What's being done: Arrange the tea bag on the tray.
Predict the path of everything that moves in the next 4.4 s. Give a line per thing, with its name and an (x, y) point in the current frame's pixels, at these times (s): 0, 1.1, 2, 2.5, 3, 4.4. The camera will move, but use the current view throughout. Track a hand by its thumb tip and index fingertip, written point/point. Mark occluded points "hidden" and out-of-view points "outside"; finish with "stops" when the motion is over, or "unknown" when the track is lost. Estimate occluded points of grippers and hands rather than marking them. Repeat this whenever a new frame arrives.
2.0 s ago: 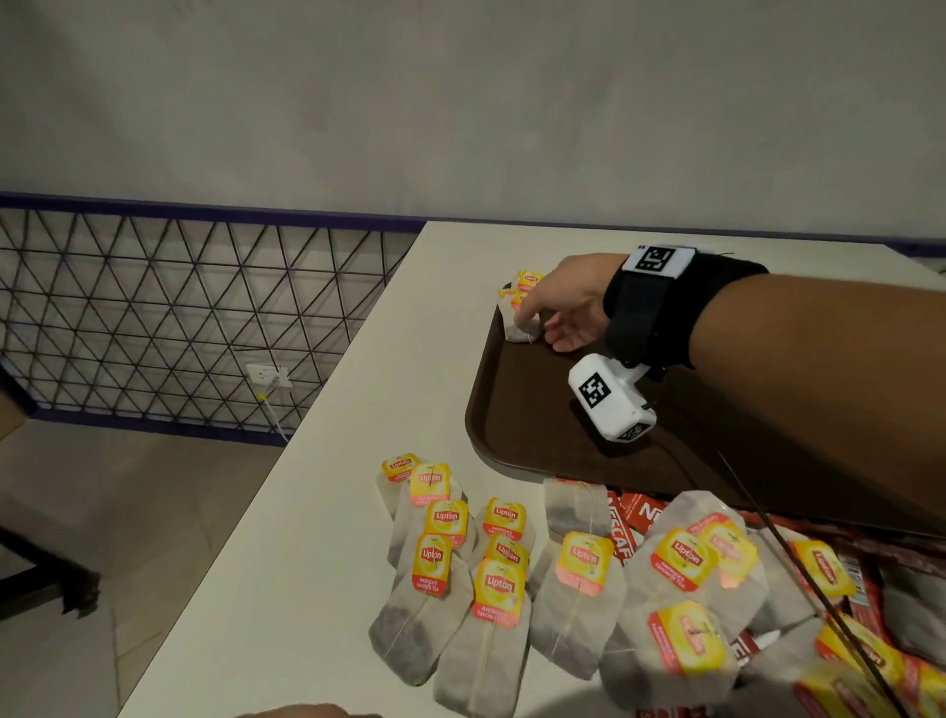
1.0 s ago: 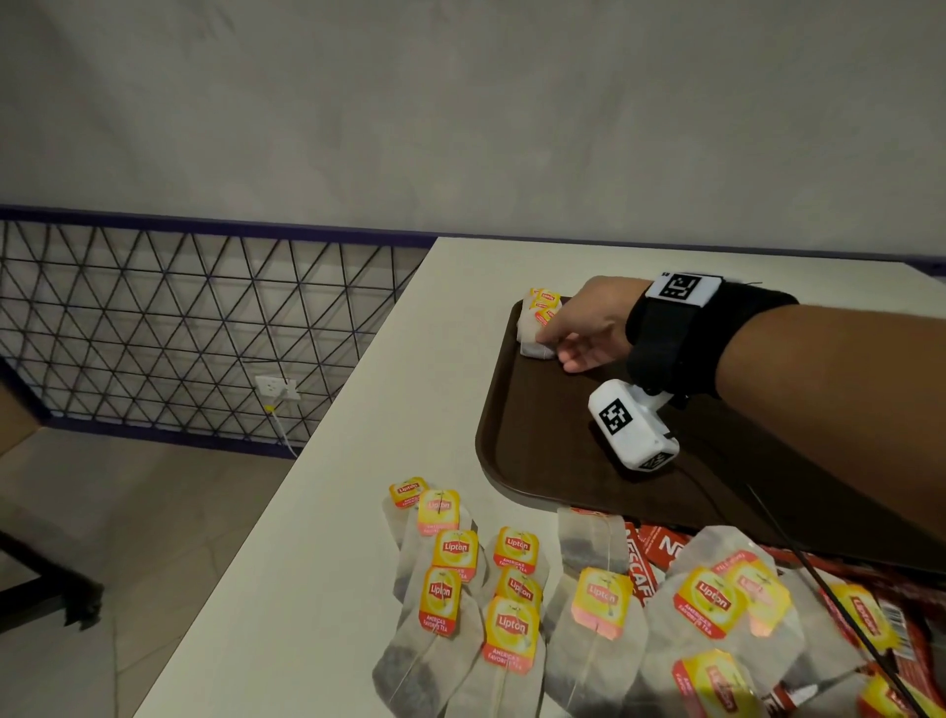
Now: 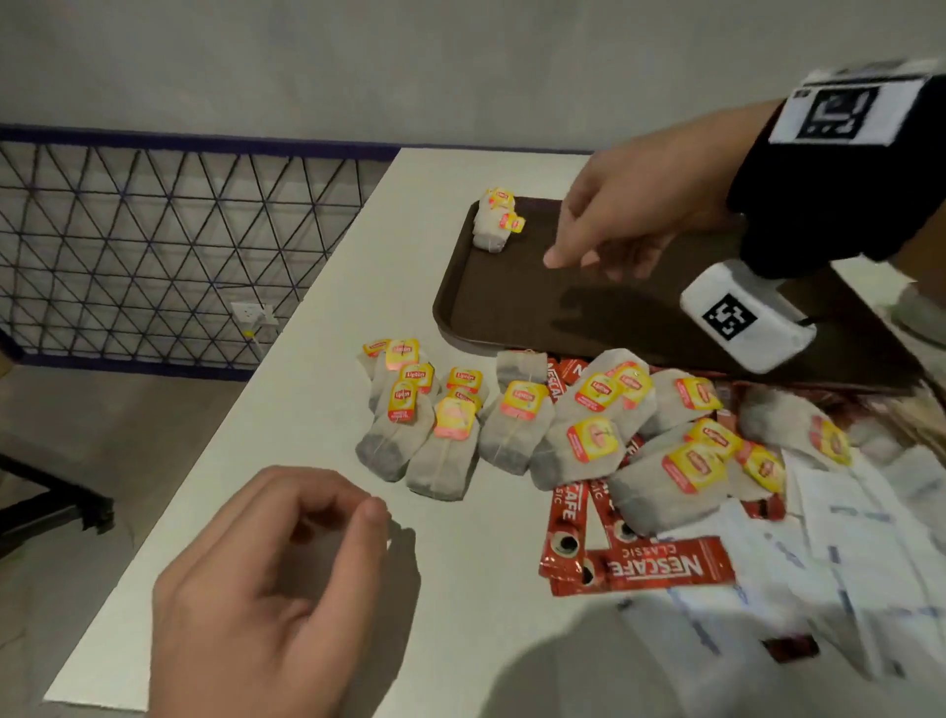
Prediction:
Lipton tea bag: (576, 452) (629, 495) (498, 472) (496, 461) (478, 499) hidden
Lipton tea bag: hidden hidden (586, 446) (663, 584) (492, 524) hidden
left hand: (396, 510)/(384, 536) (619, 600)/(599, 513) (501, 521)/(526, 536) (483, 503)/(520, 545) (470, 497)/(513, 495) unknown
right hand: (546, 263)/(574, 261) (692, 598)/(669, 554) (603, 466)/(633, 475) (659, 572)/(677, 527) (490, 504)/(500, 484) unknown

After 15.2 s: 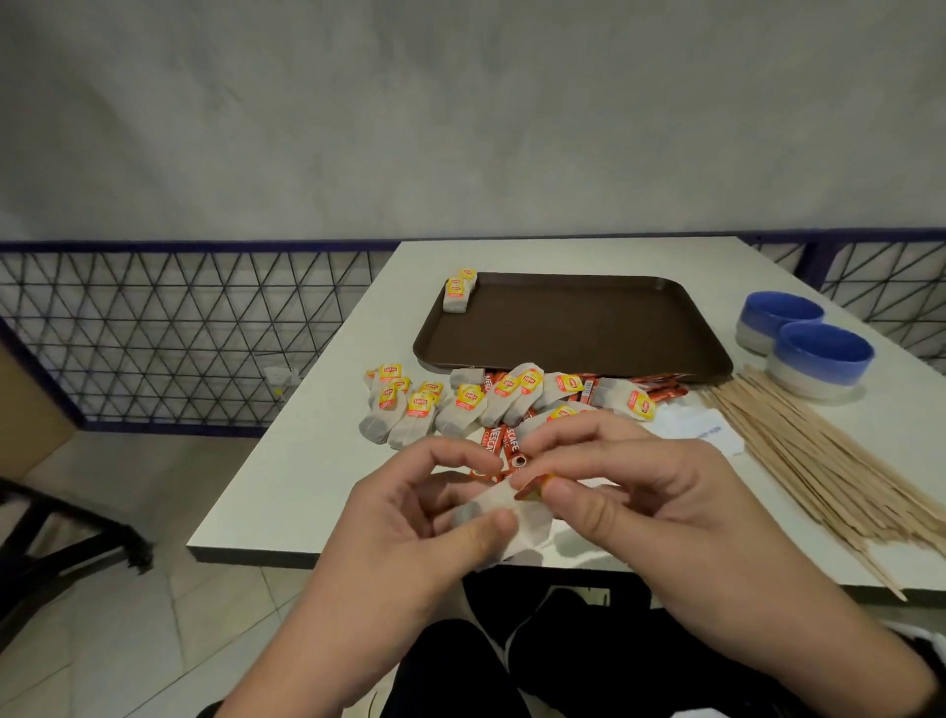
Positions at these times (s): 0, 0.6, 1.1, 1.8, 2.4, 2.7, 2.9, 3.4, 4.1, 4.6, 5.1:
Lipton tea bag: (506, 518) (494, 512) (506, 517) (505, 525) (484, 528) (452, 524) (428, 536) (407, 508) (437, 303) stops
left hand: (516, 535)/(506, 480) (509, 525)/(500, 482) (513, 519)/(516, 504) (505, 506)/(514, 502) (493, 508)/(502, 509) (468, 494)/(475, 495) (447, 484)/(456, 491) (423, 480)/(406, 443) (328, 434)/(333, 427) unknown
right hand: (540, 494)/(518, 498) (531, 518)/(517, 465) (540, 490)/(520, 483) (516, 504)/(511, 439) (499, 507)/(470, 440) (481, 502)/(440, 424) (469, 508)/(425, 425) (454, 462)/(462, 468) (459, 301)/(458, 294) (460, 306)/(460, 299) (450, 305)/(456, 305)

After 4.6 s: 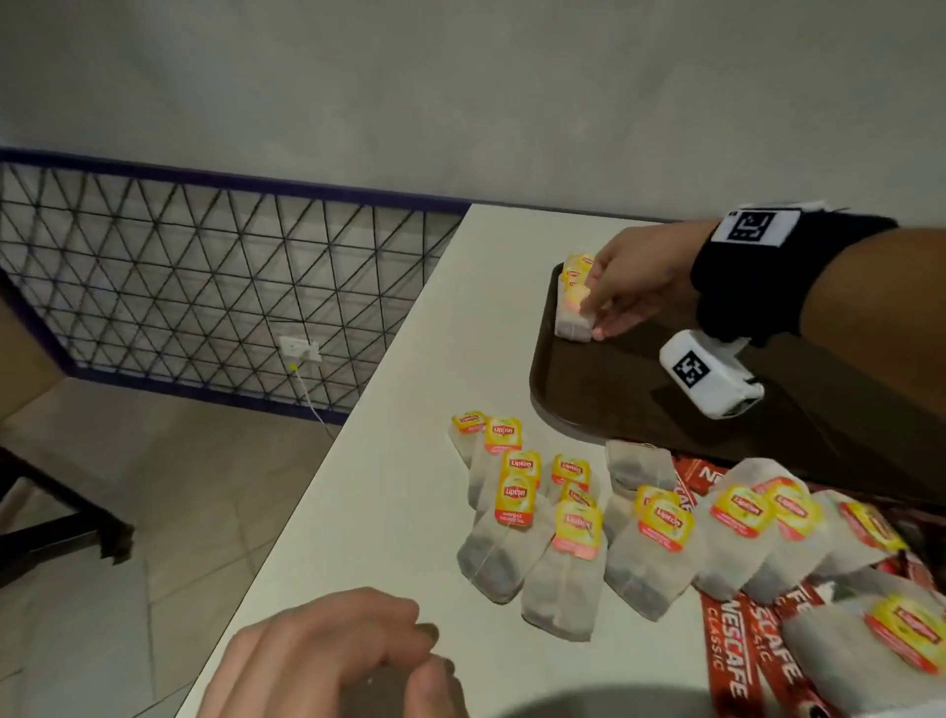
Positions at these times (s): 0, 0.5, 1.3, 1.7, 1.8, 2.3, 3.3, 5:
Lipton tea bag: (566, 574) (566, 574) (568, 629) outside outside outside outside (577, 327)
right hand: (589, 315)/(592, 304) (594, 319)/(598, 318) (572, 551)/(585, 532) (599, 630)/(619, 614) (608, 663)/(614, 634) outside/(695, 716) outside (588, 332)/(587, 330)

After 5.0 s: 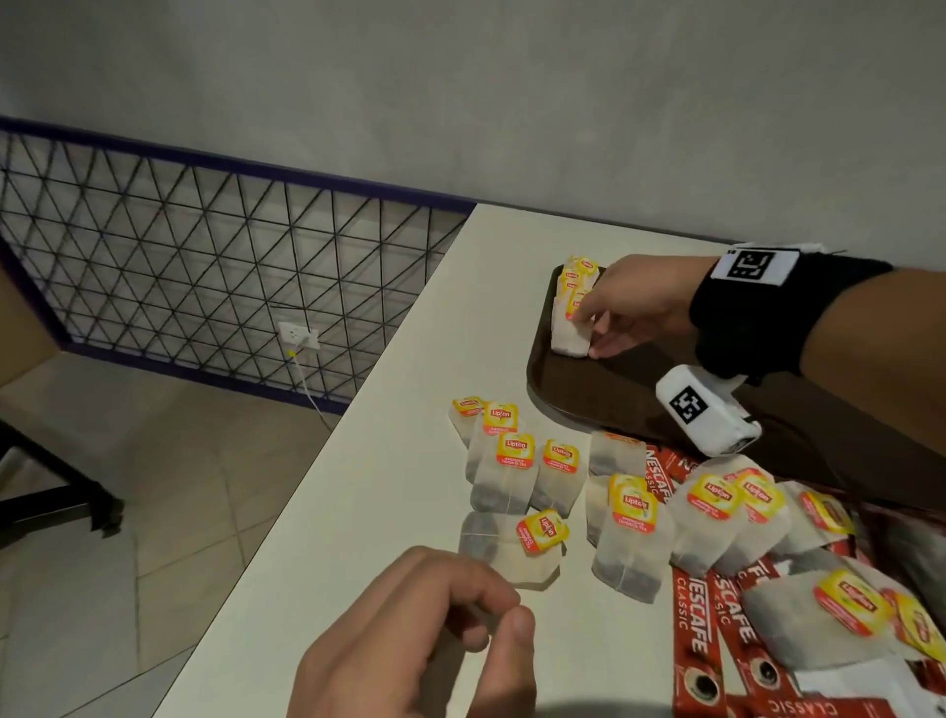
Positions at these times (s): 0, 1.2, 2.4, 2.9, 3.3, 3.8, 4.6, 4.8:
Lipton tea bag: (572, 324) (582, 346) stops
Lipton tea bag: (511, 546) (509, 552) (537, 660) (535, 661) (508, 635) (505, 616) (507, 676) (521, 670)
Lipton tea bag: (631, 542) (631, 542) (631, 542) (631, 542) (629, 539) outside (527, 656) (534, 655)
left hand: (536, 620)/(541, 657) (510, 597)/(500, 553) (523, 642)/(545, 645) (535, 625)/(552, 646) (512, 608)/(529, 630) (510, 581)/(524, 607) (521, 612)/(540, 652) (528, 616)/(554, 650)
right hand: (583, 330)/(581, 328) (551, 523)/(595, 557) (558, 607)/(540, 602) (629, 441)/(632, 454) (612, 509)/(645, 521) outside/(688, 675) (528, 609)/(539, 580) (540, 637)/(534, 598)

